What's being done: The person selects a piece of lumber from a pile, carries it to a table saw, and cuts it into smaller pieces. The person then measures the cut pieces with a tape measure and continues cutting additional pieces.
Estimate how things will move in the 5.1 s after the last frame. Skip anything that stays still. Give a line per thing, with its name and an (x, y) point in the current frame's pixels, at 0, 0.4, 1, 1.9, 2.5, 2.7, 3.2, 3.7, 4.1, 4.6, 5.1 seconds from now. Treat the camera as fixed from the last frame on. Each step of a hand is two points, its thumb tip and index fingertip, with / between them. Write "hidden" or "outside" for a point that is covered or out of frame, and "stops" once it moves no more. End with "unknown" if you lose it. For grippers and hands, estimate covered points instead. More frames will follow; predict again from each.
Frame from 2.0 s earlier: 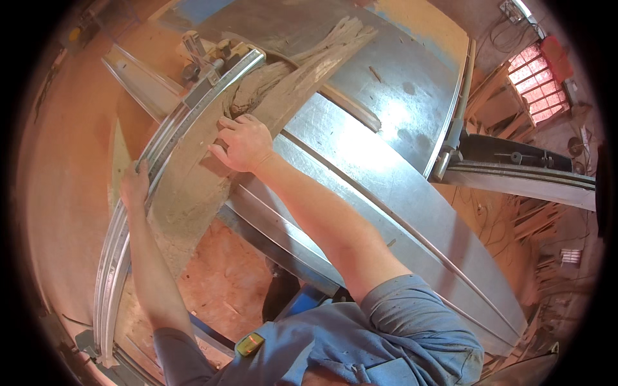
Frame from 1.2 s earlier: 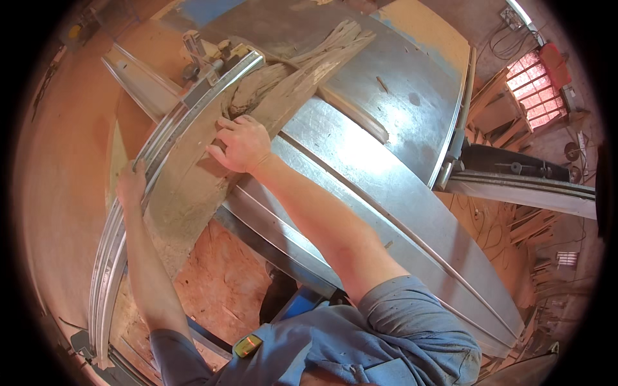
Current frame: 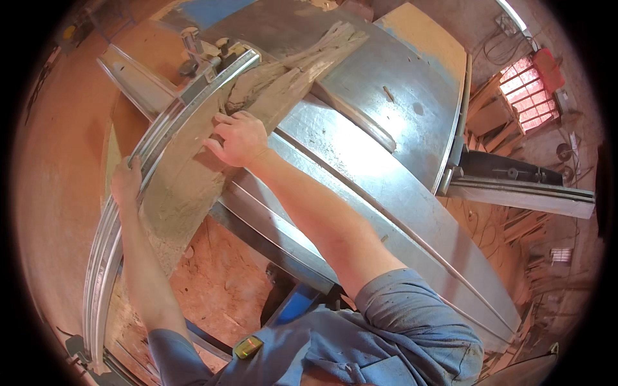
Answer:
large cracked wooden plank: (212, 154) (202, 157) (188, 157) (191, 157) (192, 157) (197, 153) (209, 158) (208, 161) (206, 157) (225, 162) (280, 175)
left hand: (136, 157)/(129, 158) (132, 157)/(124, 157) (127, 158)/(120, 159) (129, 157)/(120, 158) (131, 157)/(122, 156) (133, 155)/(126, 155) (146, 176)/(129, 163) (166, 204)/(146, 186) (162, 199)/(145, 184) (176, 204)/(178, 198) (224, 264)/(189, 234)
right hand: (208, 142)/(220, 138) (202, 142)/(213, 138) (194, 141)/(207, 138) (198, 139)/(209, 136) (201, 139)/(214, 135) (205, 136)/(216, 134) (212, 142)/(224, 123) (219, 146)/(232, 126) (218, 145)/(233, 127) (236, 167)/(249, 145) (296, 202)/(312, 179)

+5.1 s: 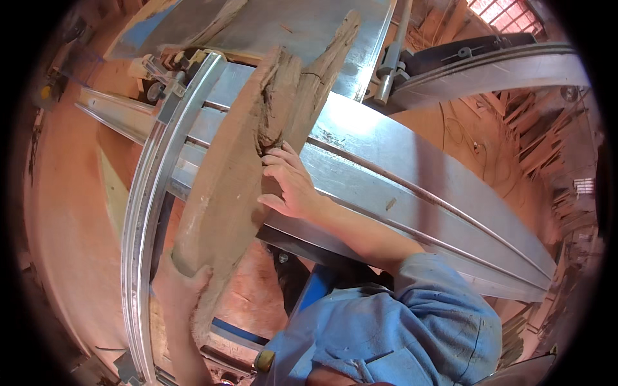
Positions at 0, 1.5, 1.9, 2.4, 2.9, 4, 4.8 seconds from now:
large cracked wooden plank: (237, 179) (323, 248) (256, 231) (201, 198) (193, 204) (178, 203) (168, 190)
saw sliding carriage with aluminium fence: (150, 179) (150, 179) (150, 179) (150, 179) (150, 179) (132, 220) (133, 212)
left hand: (207, 271)/(176, 251) (273, 316)/(265, 302) (210, 294)/(206, 288) (165, 253)/(162, 257) (147, 248)/(141, 241) (121, 227)/(121, 229) (120, 225)/(118, 227)
right hand: (261, 199)/(266, 174) (363, 242)/(349, 235) (296, 219)/(283, 215) (218, 183)/(233, 206) (222, 216)/(229, 231) (175, 248)/(186, 247) (169, 228)/(173, 248)

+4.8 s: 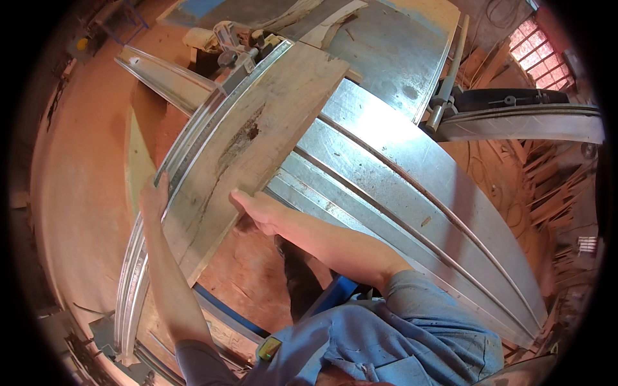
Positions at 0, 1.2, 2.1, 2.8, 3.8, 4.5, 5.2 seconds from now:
large cracked wooden plank: (246, 147) (263, 132) (264, 121) (268, 126) (258, 122) (251, 118) (251, 118)
saw sliding carriage with aluminium fence: (169, 169) (185, 144) (185, 144) (185, 144) (179, 148) (172, 138) (181, 124)
left hand: (165, 173)/(157, 176) (257, 187)/(258, 175) (278, 153)/(269, 145) (278, 161)/(270, 151) (197, 117)/(182, 125) (182, 116)/(167, 123) (184, 106)/(170, 112)
right hand: (235, 188)/(231, 210) (375, 73)/(377, 73) (362, 65)/(369, 58) (365, 64)/(369, 58) (281, 88)/(288, 84) (309, 40)/(309, 36) (338, 13)/(337, 17)

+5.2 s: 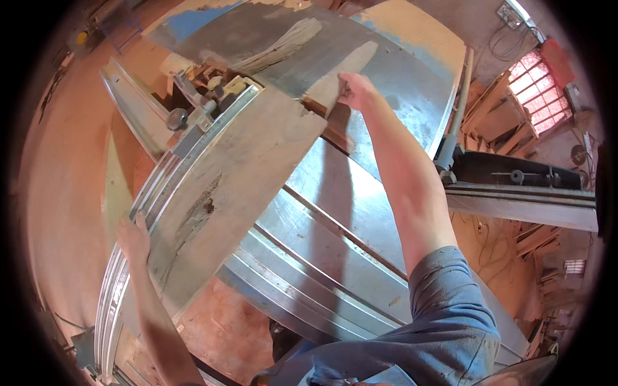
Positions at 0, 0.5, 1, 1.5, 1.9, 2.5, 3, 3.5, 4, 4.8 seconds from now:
rough split wood offcut: (282, 46) (282, 46) (291, 48) (369, 118) (388, 214) (388, 215) (293, 304) (212, 363) (187, 349) hidden
tapered wood offcut: (338, 77) (349, 63) (323, 60) (414, 154) (429, 272) (469, 324) (462, 348) hidden hidden outside
saw sliding carriage with aluminium fence: (143, 207) (138, 219) (140, 219) (143, 209) (326, 115) stops
left hand: (137, 216)/(123, 217) (133, 224)/(119, 224) (132, 219)/(120, 220) (134, 236)/(121, 234) (322, 304)/(322, 285) (429, 325)/(434, 311) outside outside outside (110, 317)/(106, 297)
right hand: (335, 72)/(332, 75) (341, 60)/(343, 53) (307, 56)/(314, 50) (429, 178)/(429, 163) (453, 314)/(456, 295) (476, 350)/(481, 343) (455, 379)/(469, 370) outside outside outside

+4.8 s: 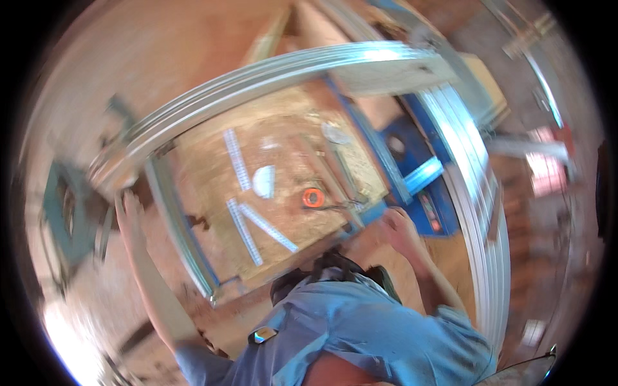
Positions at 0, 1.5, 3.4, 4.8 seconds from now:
large cracked wooden plank: (396, 75) (396, 75) (409, 77) (439, 102)
left hand: (129, 197)/(125, 190) (424, 94)/(413, 106) (367, 63)/(349, 68) (432, 130)/(423, 121)
right hand: (383, 224)/(386, 214) (436, 167)/(436, 163) (432, 84)/(422, 84) (470, 97)/(462, 97)

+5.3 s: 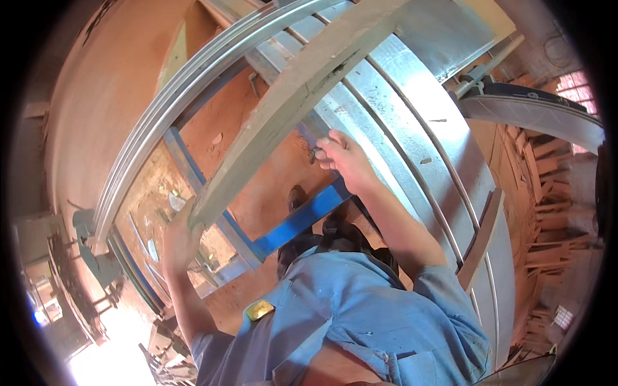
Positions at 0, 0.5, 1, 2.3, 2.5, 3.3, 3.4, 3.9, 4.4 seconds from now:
large cracked wooden plank: (285, 101) (291, 134) (288, 173) (312, 184) (329, 194) (386, 216) (389, 215) (393, 195) (399, 219)
left hand: (201, 227)/(192, 199) (222, 245)/(211, 225) (251, 261)/(237, 243) (246, 244)/(253, 237) (267, 261)/(274, 256) (351, 304)/(343, 303) (354, 304)/(344, 305) (357, 235)/(355, 238) (377, 117)/(379, 128)
right hand: (323, 139)/(329, 133) (269, 187)/(266, 180) (294, 193)/(287, 189) (335, 212)/(321, 203) (331, 249)/(317, 241) (387, 305)/(377, 293) (393, 315)/(381, 297) (384, 313)/(379, 297) (387, 351)/(388, 336)

